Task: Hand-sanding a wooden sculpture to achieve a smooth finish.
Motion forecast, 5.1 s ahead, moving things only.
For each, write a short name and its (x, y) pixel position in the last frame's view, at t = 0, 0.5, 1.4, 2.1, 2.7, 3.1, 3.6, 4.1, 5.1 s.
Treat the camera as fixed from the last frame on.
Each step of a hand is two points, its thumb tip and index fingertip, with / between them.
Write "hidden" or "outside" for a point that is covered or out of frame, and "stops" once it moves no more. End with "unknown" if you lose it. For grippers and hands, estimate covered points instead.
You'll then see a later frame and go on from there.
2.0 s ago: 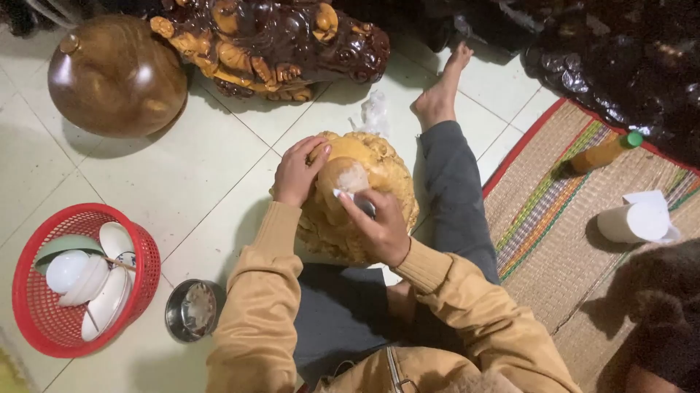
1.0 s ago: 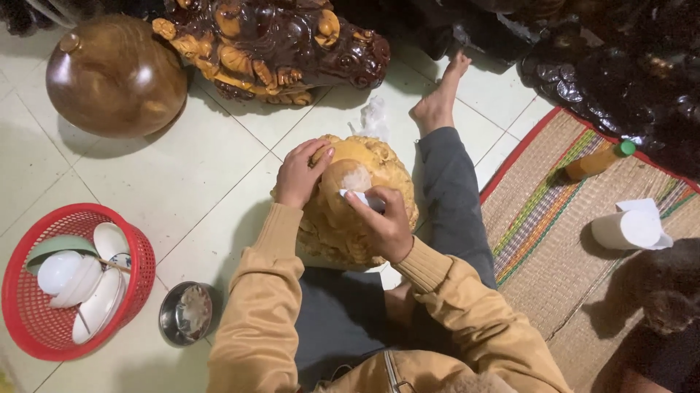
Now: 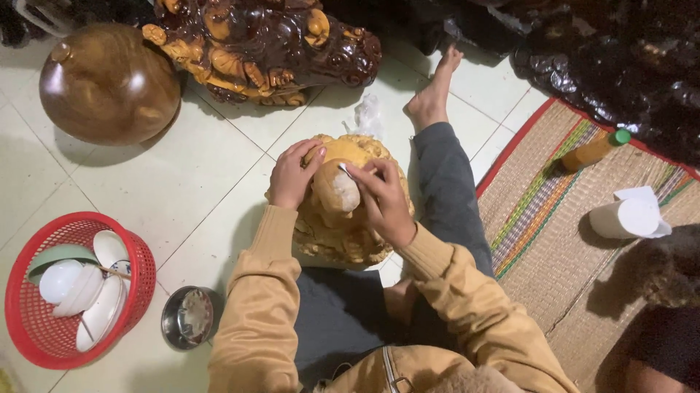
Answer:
small folded piece of sandpaper: (346, 168) (343, 161) (339, 157) (363, 178) (362, 190) (335, 160) (330, 158) (336, 167) (362, 166)
left hand: (326, 150)/(322, 144) (312, 149)/(313, 145) (301, 172)/(305, 154) (304, 184)/(304, 169) (324, 389)/(326, 364) unknown
right hand: (361, 182)/(348, 164) (360, 170)/(343, 154) (354, 163)/(340, 155) (375, 188)/(356, 175) (374, 199)/(355, 184) (352, 168)/(336, 162) (343, 168)/(331, 158) (350, 179)/(331, 169) (370, 186)/(361, 166)

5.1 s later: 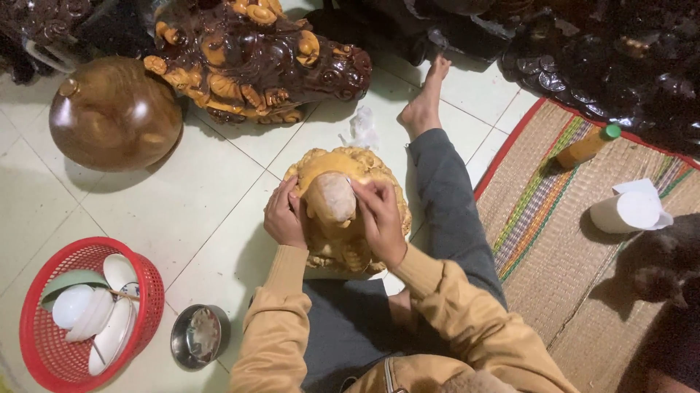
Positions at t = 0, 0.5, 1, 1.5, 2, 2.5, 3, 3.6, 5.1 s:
small folded piece of sandpaper: (352, 183) (359, 200) (367, 193) (376, 203) (353, 171) (331, 164) (327, 155) (337, 157) (384, 186)
right hand: (361, 202)/(350, 183) (364, 214)/(354, 196) (365, 205)/(357, 186) (377, 210)/(366, 196) (362, 179)/(349, 177) (344, 172)/(331, 170) (334, 164)/(327, 162) (347, 168)/(337, 164) (379, 195)/(371, 178)

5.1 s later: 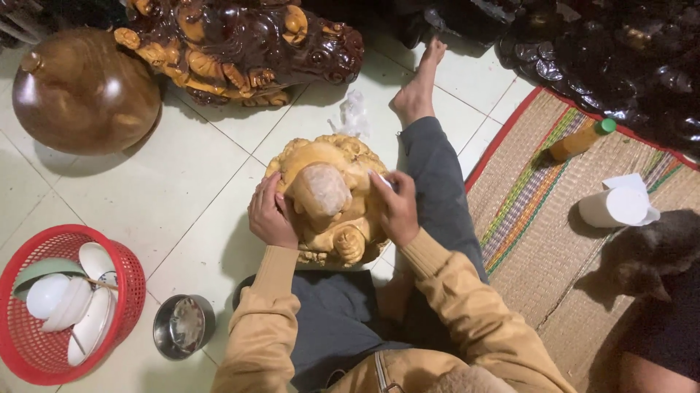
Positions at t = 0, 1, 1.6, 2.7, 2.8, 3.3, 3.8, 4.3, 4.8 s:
small folded piece of sandpaper: (382, 180) (380, 168) (392, 185) (378, 189) (366, 189) (349, 174) (352, 170) (354, 187) (328, 202)
right hand: (376, 190)/(368, 172) (381, 181)/(372, 165) (392, 197)/(384, 179) (382, 202)/(368, 183) (373, 202)/(358, 185) (355, 187)/(343, 168) (358, 182)/(346, 164) (356, 203)/(349, 182) (337, 216)/(316, 201)

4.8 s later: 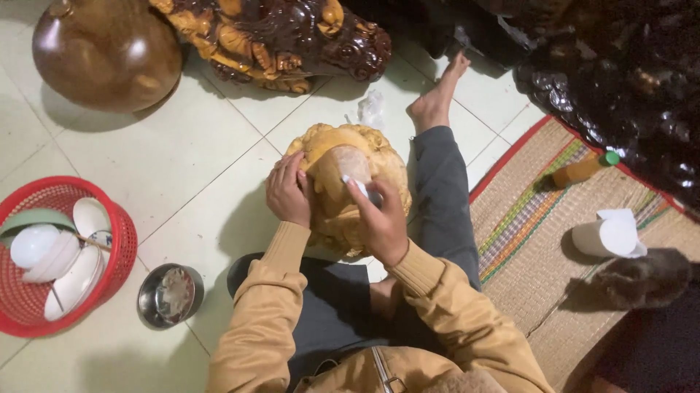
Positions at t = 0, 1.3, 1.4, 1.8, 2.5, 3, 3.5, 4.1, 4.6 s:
small folded piece of sandpaper: (357, 187) (353, 154) (368, 178) (379, 166) (381, 167) (389, 174) (383, 195) (382, 183) (384, 182)
right hand: (362, 202)/(346, 184) (371, 176)/(356, 157) (376, 197)/(363, 176) (381, 188)/(373, 165) (384, 181)/(375, 163) (394, 191)/(384, 171) (389, 205)/(379, 188) (394, 199)/(379, 181) (390, 192)/(380, 176)

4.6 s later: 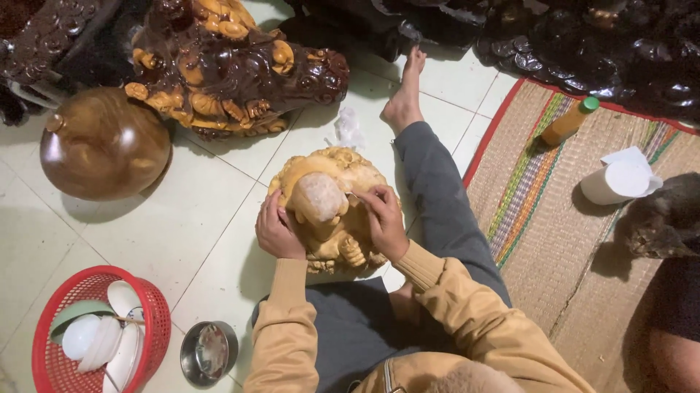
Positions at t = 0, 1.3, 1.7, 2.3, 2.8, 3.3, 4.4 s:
small folded piece of sandpaper: (355, 195) (347, 188) (359, 196) (358, 195) (339, 167) (354, 176) (364, 167)
right hand: (364, 203)/(350, 191) (351, 205)/(342, 185) (363, 216)/(354, 194) (349, 209)/(345, 189) (341, 181)/(332, 165) (350, 189)/(342, 173) (367, 184)/(358, 165)

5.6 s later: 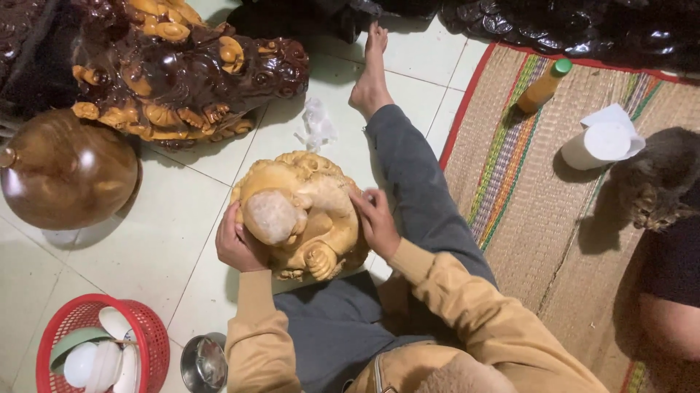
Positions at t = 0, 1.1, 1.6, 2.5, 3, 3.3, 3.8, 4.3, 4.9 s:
small folded piece of sandpaper: (357, 194) (373, 218) (372, 219) (317, 193) (302, 187) (305, 183) (298, 174) (316, 213) (310, 200)
left hand: (239, 226)/(241, 203) (247, 225)/(248, 203) (247, 227)/(248, 204) (251, 226)/(251, 203) (254, 225)/(253, 202) (255, 224)/(254, 201) (249, 225)/(249, 202) (248, 227)/(249, 204) (242, 226)/(245, 201)
right hand: (359, 208)/(348, 190) (373, 227)/(363, 209) (373, 226)/(358, 211) (325, 209)/(308, 196) (308, 193)/(308, 179) (304, 185)/(304, 178) (299, 178)/(301, 177) (320, 210)/(316, 204) (296, 189)/(298, 186)

